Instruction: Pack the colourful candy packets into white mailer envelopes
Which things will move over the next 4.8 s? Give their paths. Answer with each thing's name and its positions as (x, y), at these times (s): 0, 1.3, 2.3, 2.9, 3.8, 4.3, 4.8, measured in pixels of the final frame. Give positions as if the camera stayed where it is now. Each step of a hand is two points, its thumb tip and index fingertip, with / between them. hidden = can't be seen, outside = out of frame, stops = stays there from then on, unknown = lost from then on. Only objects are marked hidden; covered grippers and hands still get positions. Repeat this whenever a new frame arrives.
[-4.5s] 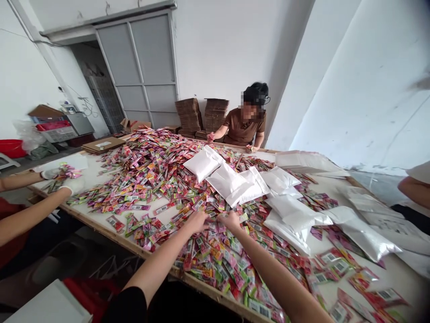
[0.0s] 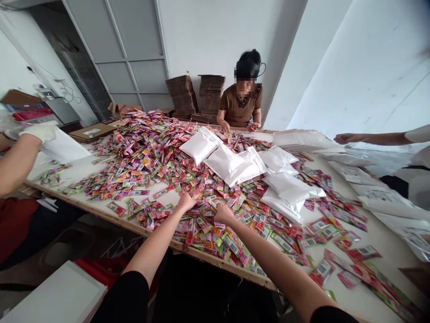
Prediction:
bunch of colourful candy packets: (216, 208) (234, 233) (228, 195) (255, 190) (270, 217) (361, 217) outside
small handful of candy packets: (195, 193) (217, 200) (207, 185) (203, 194) (217, 206) (208, 201) (208, 202)
left hand: (201, 201)/(192, 198) (216, 211)/(213, 204) (212, 200)/(212, 195) (210, 198)/(209, 196) (219, 209)/(220, 200) (215, 209)/(206, 202) (210, 210)/(204, 204)
right hand: (214, 219)/(216, 211) (236, 250)/(236, 234) (236, 207)/(227, 200) (252, 201)/(254, 195) (266, 225)/(268, 220) (337, 226)/(346, 221) (415, 247)/outside

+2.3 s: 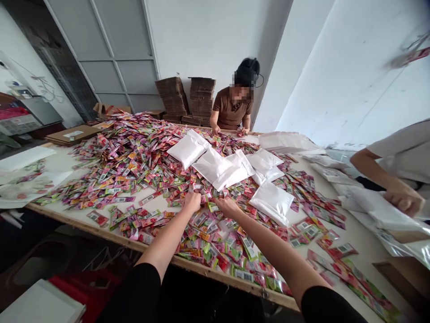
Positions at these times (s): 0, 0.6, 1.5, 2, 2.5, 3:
bunch of colourful candy packets: (216, 199) (241, 194) (255, 222) (337, 219) (416, 246) (365, 215)
small handful of candy packets: (195, 189) (190, 199) (203, 212) (196, 206) (196, 207) (198, 209)
left hand: (200, 204)/(201, 199) (197, 204)/(196, 202) (205, 215)/(207, 206) (202, 214)/(194, 207) (198, 215)/(192, 209) (198, 215)/(198, 211)
right hand: (224, 211)/(215, 204) (238, 205)/(240, 199) (251, 230)/(253, 224) (316, 228)/(324, 222) (383, 245)/(399, 248) (348, 225)/(355, 225)

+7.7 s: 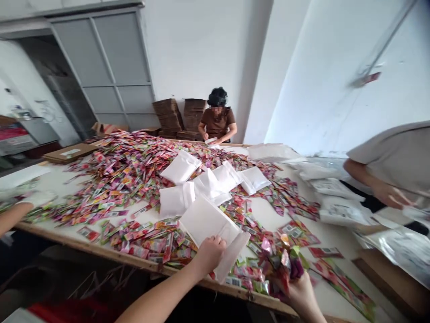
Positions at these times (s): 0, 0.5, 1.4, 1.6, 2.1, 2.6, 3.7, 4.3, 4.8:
bunch of colourful candy packets: (284, 260) (261, 260) (257, 261) (256, 260) (234, 256) (235, 255) (232, 264) (234, 262) (237, 243)
white mailer envelope: (212, 231) (212, 231) (213, 233) (214, 233) (206, 236) (206, 231) (204, 234) (203, 237) (206, 230)
left hand: (222, 250)/(223, 248) (230, 253)/(228, 251) (230, 253)/(229, 253) (233, 253)/(232, 254) (230, 244)/(231, 251) (230, 243)/(232, 251) (228, 261)/(234, 265) (225, 262)/(234, 258) (235, 252)/(241, 257)
right hand: (269, 270)/(278, 268) (252, 272)/(255, 267) (250, 275)/(252, 261) (248, 274)/(248, 262) (246, 275)/(238, 248) (239, 270)/(234, 251) (236, 275)/(234, 249) (231, 281)/(233, 250) (233, 256)/(233, 250)

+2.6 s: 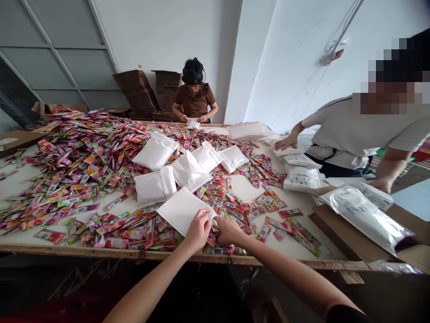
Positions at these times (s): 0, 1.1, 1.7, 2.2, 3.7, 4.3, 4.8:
bunch of colourful candy packets: (215, 229) (213, 237) (215, 235) (217, 218) (209, 211) (203, 216) (203, 223)
white mailer envelope: (185, 213) (185, 215) (184, 218) (186, 211) (195, 188) (192, 190) (189, 192)
left hand: (210, 219)/(211, 226) (208, 235)/(215, 238) (206, 237)/(214, 232) (215, 226)/(221, 229) (193, 213)/(202, 206) (195, 213)/(196, 216) (196, 222)/(202, 216)
right hand: (219, 240)/(214, 225) (217, 245)/(215, 224) (212, 251)/(213, 225) (214, 230)/(214, 225) (204, 216)/(210, 209) (206, 222)/(207, 215) (201, 218)/(204, 214)

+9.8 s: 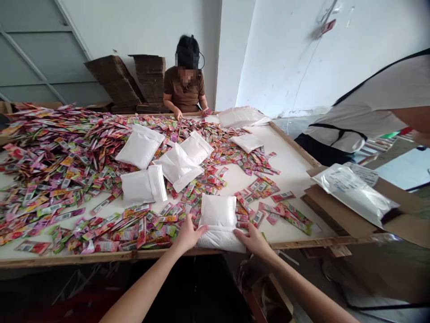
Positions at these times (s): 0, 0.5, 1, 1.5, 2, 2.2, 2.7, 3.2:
white mailer envelope: (219, 223) (192, 192) (167, 164) (167, 164) (167, 164) (167, 164) hidden hidden
filled white mailer envelope: (144, 185) (144, 185) (144, 185) (143, 187) (139, 176) (189, 151) (243, 175) (243, 175)
filled white mailer envelope: (179, 167) (179, 167) (179, 167) (178, 165) (218, 152) (245, 146) (234, 123) (234, 123)
filled white mailer envelope: (140, 146) (140, 146) (140, 146) (140, 146) (140, 146) (140, 146) (141, 151) (216, 124)
filled white mailer envelope: (196, 148) (196, 148) (196, 148) (196, 148) (196, 148) (197, 148) (199, 148) (244, 137)
left hand: (209, 226)/(200, 221) (191, 233)/(195, 233) (161, 233)/(149, 217) (158, 191)/(141, 183) (133, 182)/(136, 183) (173, 151)/(170, 132) (143, 165)/(137, 159) (206, 140)/(203, 121)

